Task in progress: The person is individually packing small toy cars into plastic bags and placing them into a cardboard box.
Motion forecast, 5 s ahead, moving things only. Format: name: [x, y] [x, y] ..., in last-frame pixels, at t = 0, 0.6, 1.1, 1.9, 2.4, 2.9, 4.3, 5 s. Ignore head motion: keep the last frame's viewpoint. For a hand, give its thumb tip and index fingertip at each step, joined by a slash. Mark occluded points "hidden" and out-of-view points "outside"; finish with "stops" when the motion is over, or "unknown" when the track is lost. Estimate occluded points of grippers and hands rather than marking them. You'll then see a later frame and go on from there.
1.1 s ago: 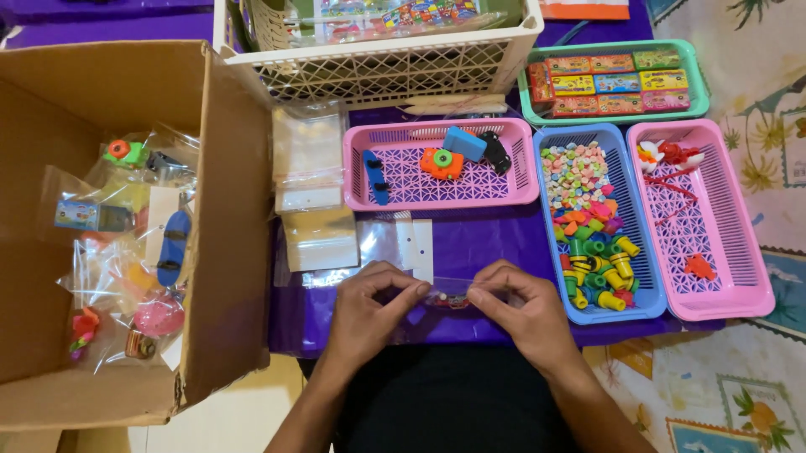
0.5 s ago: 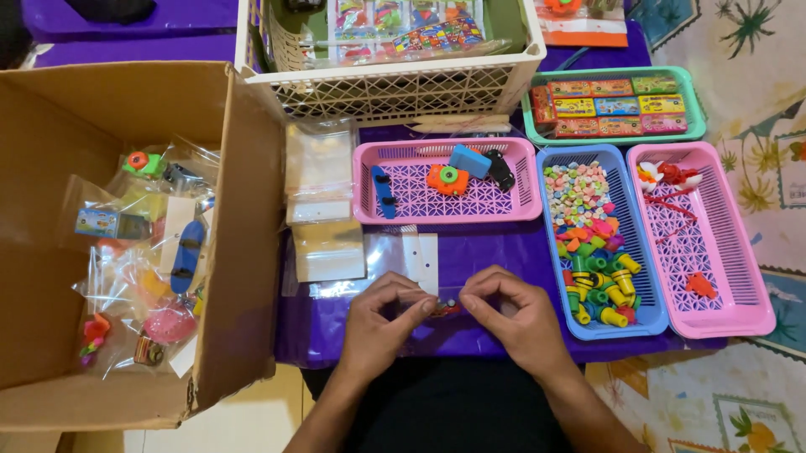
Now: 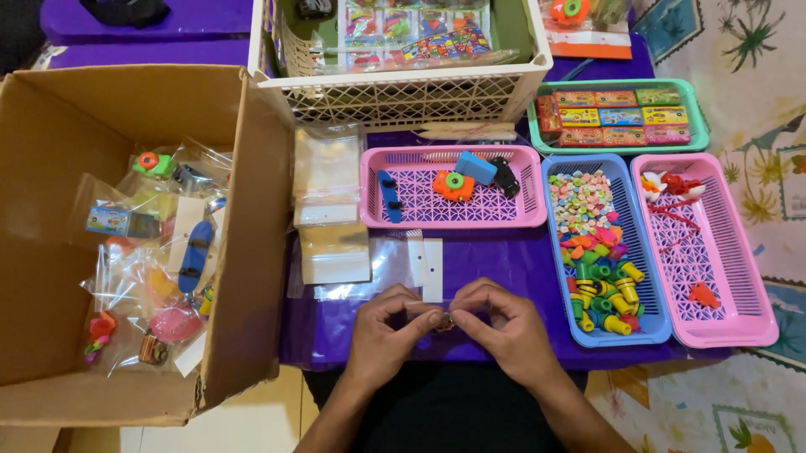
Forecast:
red toy car in a clear plastic bag: [445, 321] [446, 327] [448, 323] [448, 324] [449, 320] [461, 308] [462, 323] [455, 316]
left hand: [440, 314]/[441, 312] [444, 319]/[446, 319] [438, 318]/[438, 314] [446, 326]/[442, 316] [426, 309]/[426, 305] [402, 298]/[406, 290] [455, 319]/[452, 317] [438, 314]/[436, 315]
right hand: [454, 313]/[452, 314] [453, 319]/[451, 316] [474, 308]/[475, 311] [462, 321]/[464, 322] [470, 317]/[472, 318] [489, 306]/[488, 310] [469, 331]/[473, 317] [490, 318]/[489, 296]

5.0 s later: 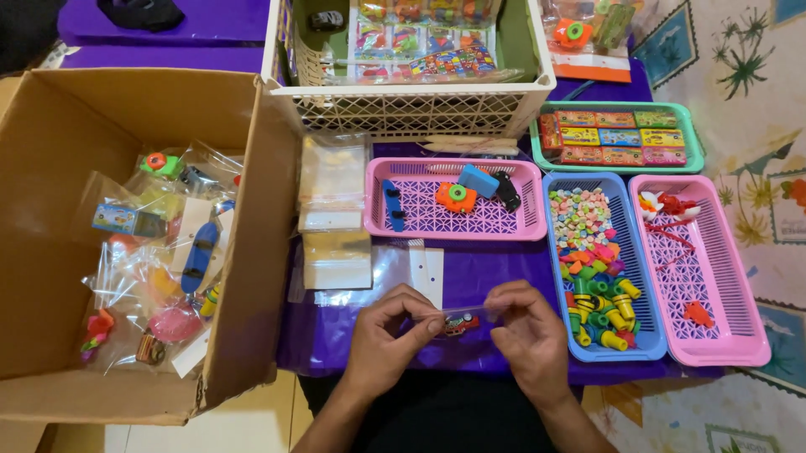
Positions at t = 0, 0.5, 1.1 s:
red toy car in a clear plastic bag: [458, 323] [451, 321] [340, 296]
left hand: [442, 321]/[440, 322] [412, 335]/[399, 276] [280, 364]/[257, 330]
right hand: [494, 327]/[493, 305] [482, 306]/[486, 314] [343, 299]/[349, 274]

